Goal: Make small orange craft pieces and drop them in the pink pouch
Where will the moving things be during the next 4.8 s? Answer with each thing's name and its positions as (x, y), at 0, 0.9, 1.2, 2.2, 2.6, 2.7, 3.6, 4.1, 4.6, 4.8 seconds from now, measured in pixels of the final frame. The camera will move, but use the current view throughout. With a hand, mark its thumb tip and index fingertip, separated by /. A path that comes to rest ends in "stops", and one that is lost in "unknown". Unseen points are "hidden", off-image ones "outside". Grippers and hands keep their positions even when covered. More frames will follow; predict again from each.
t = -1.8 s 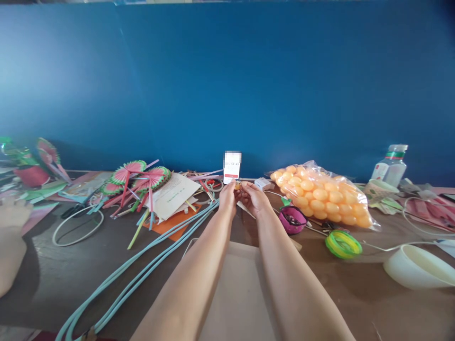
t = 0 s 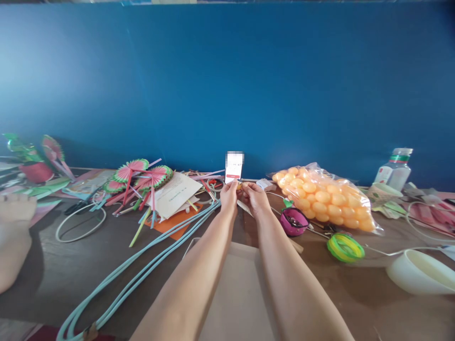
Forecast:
small orange ball: (240, 187) (239, 186) (239, 187) (238, 187) (239, 186) (238, 187) (228, 188) stops
wooden-handled hammer: (246, 208) (246, 208) (246, 208) (246, 208) (246, 208) (246, 208) (277, 231) (267, 214) stops
left hand: (237, 178)/(238, 183) (237, 177)/(238, 182) (237, 178)/(237, 182) (236, 177)/(238, 183) (236, 177)/(239, 182) (236, 177)/(239, 182) (225, 181)/(227, 185) (221, 184)/(224, 187) stops
right hand: (241, 183)/(245, 186) (242, 182)/(244, 185) (240, 183)/(243, 186) (241, 180)/(244, 188) (242, 178)/(245, 187) (240, 179)/(244, 187) (244, 208)/(244, 203) (243, 192)/(242, 186) stops

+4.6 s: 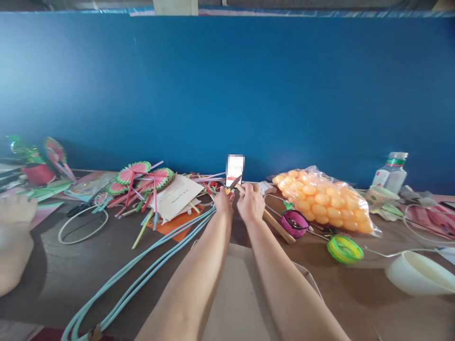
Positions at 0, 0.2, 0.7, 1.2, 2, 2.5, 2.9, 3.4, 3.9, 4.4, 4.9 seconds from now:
small orange ball: (227, 191) (228, 192) (228, 191) (228, 191) (227, 191) (227, 191) (227, 192) (227, 193) (232, 189) (237, 185) (240, 185)
wooden-handled hammer: (266, 215) (265, 216) (266, 215) (267, 216) (266, 216) (267, 215) (266, 216) (265, 216) (273, 226) (284, 242) (284, 242)
right hand: (243, 194)/(241, 187) (243, 194)/(241, 188) (243, 193)/(241, 188) (245, 193)/(243, 186) (243, 193)/(241, 186) (243, 193)/(241, 187) (243, 193)/(240, 187) (242, 194)/(240, 187) (247, 205)/(245, 202) (245, 183)/(241, 182) (244, 182)/(241, 179)

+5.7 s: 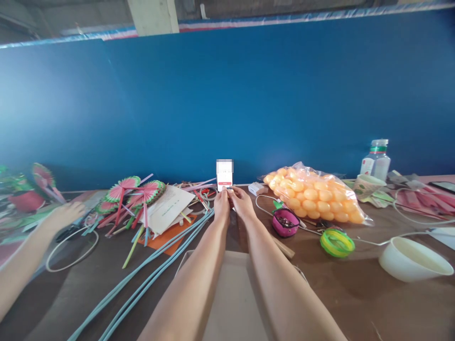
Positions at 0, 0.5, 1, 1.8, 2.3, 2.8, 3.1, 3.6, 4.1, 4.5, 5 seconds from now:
right hand: (228, 190)/(227, 187) (230, 190)/(229, 189) (231, 190)/(229, 189) (232, 190)/(229, 189) (232, 189)/(230, 189) (232, 190)/(231, 189) (239, 184)/(238, 181) (248, 176)/(248, 177) (293, 222)/(290, 224) stops

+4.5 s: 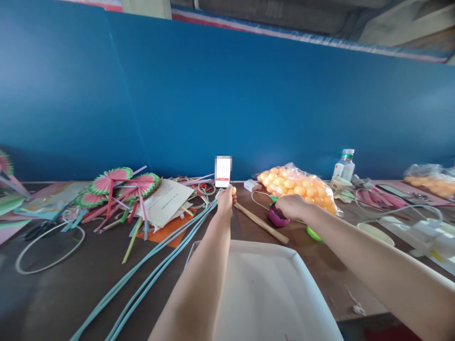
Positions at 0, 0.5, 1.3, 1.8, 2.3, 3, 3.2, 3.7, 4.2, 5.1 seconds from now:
right hand: (288, 214)/(285, 216) (288, 215)/(285, 217) (286, 214)/(283, 216) (261, 189)/(264, 188) (233, 182)/(236, 182) (237, 184)/(240, 184) (235, 185)/(237, 184) (235, 185)/(236, 184) (236, 185)/(239, 186) (236, 185)/(240, 187)

